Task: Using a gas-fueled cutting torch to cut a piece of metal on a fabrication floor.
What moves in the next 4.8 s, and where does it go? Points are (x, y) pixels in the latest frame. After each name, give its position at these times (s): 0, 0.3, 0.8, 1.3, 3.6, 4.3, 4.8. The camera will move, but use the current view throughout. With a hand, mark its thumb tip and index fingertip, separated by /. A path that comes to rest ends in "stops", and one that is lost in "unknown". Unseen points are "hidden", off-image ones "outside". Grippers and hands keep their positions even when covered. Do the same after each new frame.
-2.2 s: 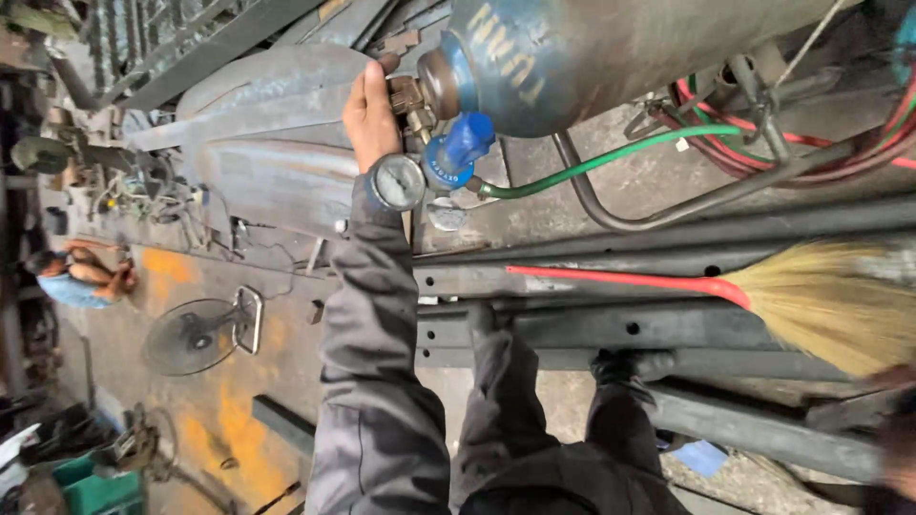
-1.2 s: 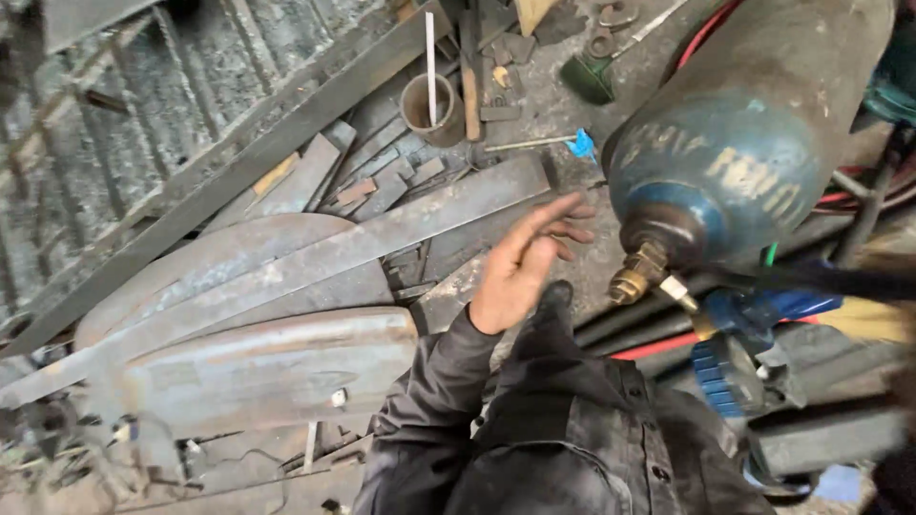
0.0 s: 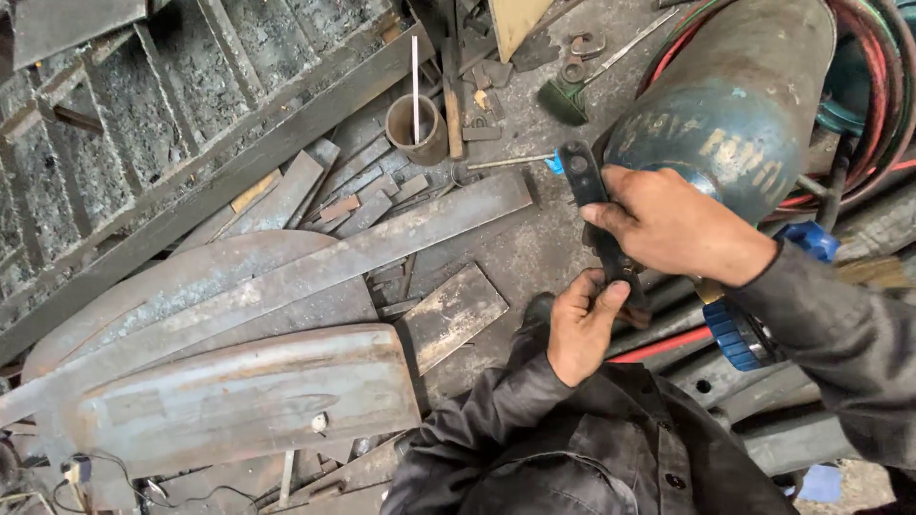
flat black valve wrench: (598, 215) (560, 267) (576, 333) (600, 366) hidden hidden hidden
left hand: (625, 288)/(631, 283) (640, 291)/(658, 296) (564, 317)/(572, 307) (625, 375)/(632, 371) (902, 112)/(901, 79) (801, 110)/(789, 102) outside
right hand: (589, 211)/(614, 201) (555, 273)/(560, 260) (587, 302)/(590, 280) (891, 345)/(880, 335) unknown

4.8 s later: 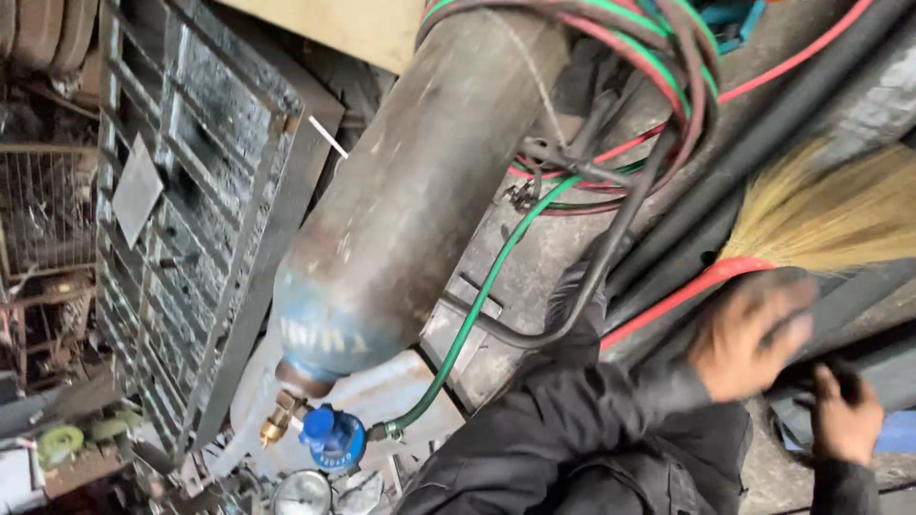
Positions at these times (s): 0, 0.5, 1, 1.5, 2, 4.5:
cutting torch with red handle: hidden hidden hidden (445, 326) (656, 511) outside
red and green twin gas hose: (658, 64) (658, 64) (658, 64) (640, 132) (707, 337) outside
left hand: (794, 326)/(784, 295) (582, 343)/(587, 339) (474, 319)/(484, 316) (469, 324)/(483, 322) (636, 493)/(673, 482) outside
right hand: (821, 371)/(825, 365) (611, 329)/(615, 312) (579, 320)/(580, 297) (553, 335)/(555, 314) (681, 461)/(677, 431) (623, 360)/(619, 363)

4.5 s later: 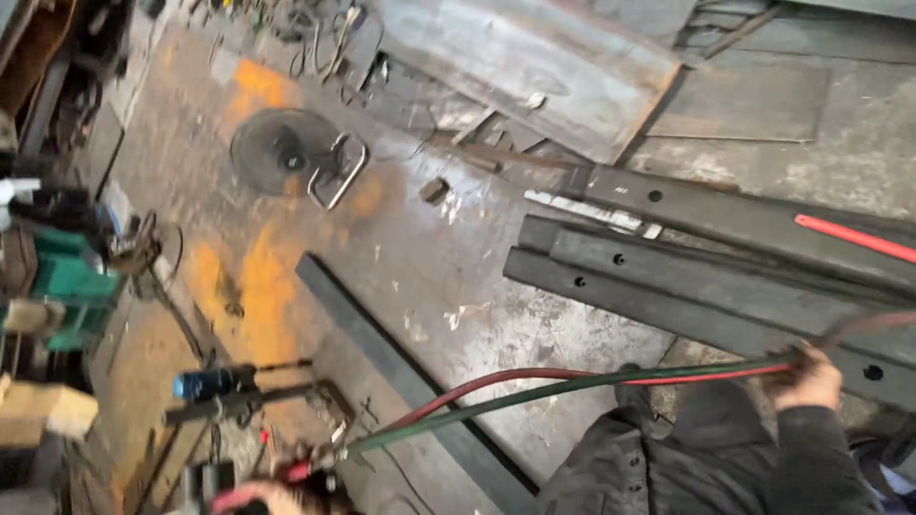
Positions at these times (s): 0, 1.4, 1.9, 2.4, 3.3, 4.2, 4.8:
cutting torch with red handle: (279, 475) (391, 313) (427, 271) (467, 224) (512, 163) (544, 207) (543, 300)
red and green twin gas hose: (601, 378) (702, 414) (808, 365) (603, 413) (645, 241) (661, 299) (676, 392)
left hand: (248, 488)/(282, 461) (395, 314)/(412, 311) unknown
right hand: (809, 347)/(801, 343) (778, 414)/(784, 403) (870, 193)/outside (764, 357)/(780, 352) (491, 197)/(512, 195) (539, 250)/(556, 237) (552, 336)/(563, 335)

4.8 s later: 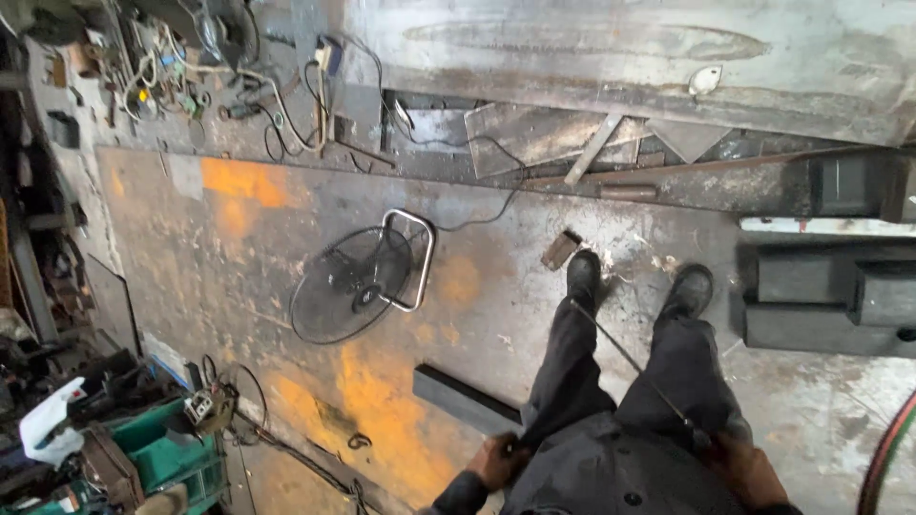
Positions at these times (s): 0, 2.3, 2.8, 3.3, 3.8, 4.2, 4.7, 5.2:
cutting torch with red handle: (661, 396) hidden (687, 149) (672, 157) (663, 161) (630, 169) (655, 204) (643, 213)
red and green twin gas hose: (887, 451) hidden (683, 279) (680, 277) (681, 279) hidden hidden hidden
small red lighter: hidden (574, 225) hidden hidden hidden (578, 201) (544, 171) (542, 181)
left hand: (528, 452)/(517, 449) (574, 238)/(587, 231) (661, 268)/(669, 253) (661, 267)/(670, 255) (648, 252)/(645, 236) (575, 186)/(584, 182) (539, 160)/(545, 157) (540, 165)/(550, 180)

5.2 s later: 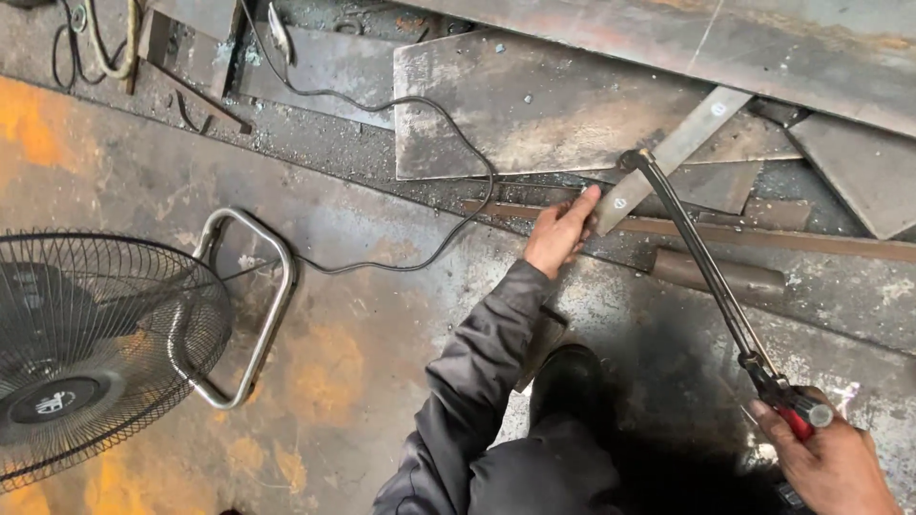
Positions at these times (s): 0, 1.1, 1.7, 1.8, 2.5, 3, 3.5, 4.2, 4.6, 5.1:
cutting torch with red handle: (727, 308) (743, 266) (717, 279) (721, 283) (728, 286) (736, 289) (735, 285) (760, 285) (769, 278) (769, 280)
red and green twin gas hose: hidden hidden hidden hidden (831, 508) (831, 512) (833, 509) outside outside outside
small red lighter: (585, 219) (454, 281) hidden hidden hidden hidden hidden hidden hidden hidden
black fan power cord: (451, 122) (447, 178) (370, 267) stops
left hand: (592, 191)/(596, 219) (459, 281)/(447, 276) (479, 378)/(471, 380) (602, 397)/(599, 389) (769, 463)/(735, 453) (772, 468)/(738, 453) (776, 464)/(737, 446) (792, 484)/(752, 459) (792, 492)/(756, 460) (788, 492)/(755, 463)
right hand: (763, 417)/(784, 439) (775, 353)/(797, 366) (738, 352)/(777, 355) (738, 354)/(782, 362) (730, 357)/(766, 367) (734, 359)/(771, 376) (736, 355)/(789, 360) (758, 368)/(796, 398) (766, 378)/(808, 428) (763, 378)/(807, 427)

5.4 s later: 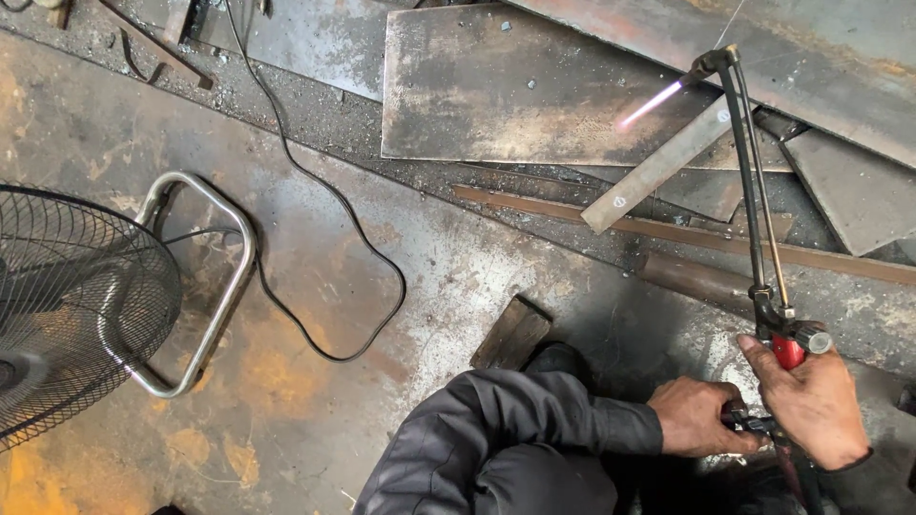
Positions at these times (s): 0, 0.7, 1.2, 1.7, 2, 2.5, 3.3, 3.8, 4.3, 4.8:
cutting torch with red handle: (764, 250) (764, 254) (769, 257) (816, 278) (805, 276) (798, 279) (789, 274) (798, 278) (796, 284) (804, 274)
red and green twin gas hose: (796, 484) (796, 488) (801, 488) (817, 510) outside outside outside outside outside outside
left hand: (757, 451)/(726, 426) (755, 456)/(726, 427) (758, 436)/(725, 394) (842, 438)/(870, 385) (842, 406)/(878, 364) (834, 385)/(857, 352) (831, 381)/(852, 347) (840, 384)/(858, 351) (837, 386)/(860, 351) (827, 395)/(870, 356)
right hand: (747, 347)/(781, 395) (748, 350)/(773, 380) (755, 352)/(782, 386) (806, 418)/(809, 416) (799, 397)/(805, 398) (791, 383)/(802, 390) (790, 381)/(809, 369) (798, 382)/(817, 367) (796, 380)/(819, 364) (801, 395)/(821, 379)

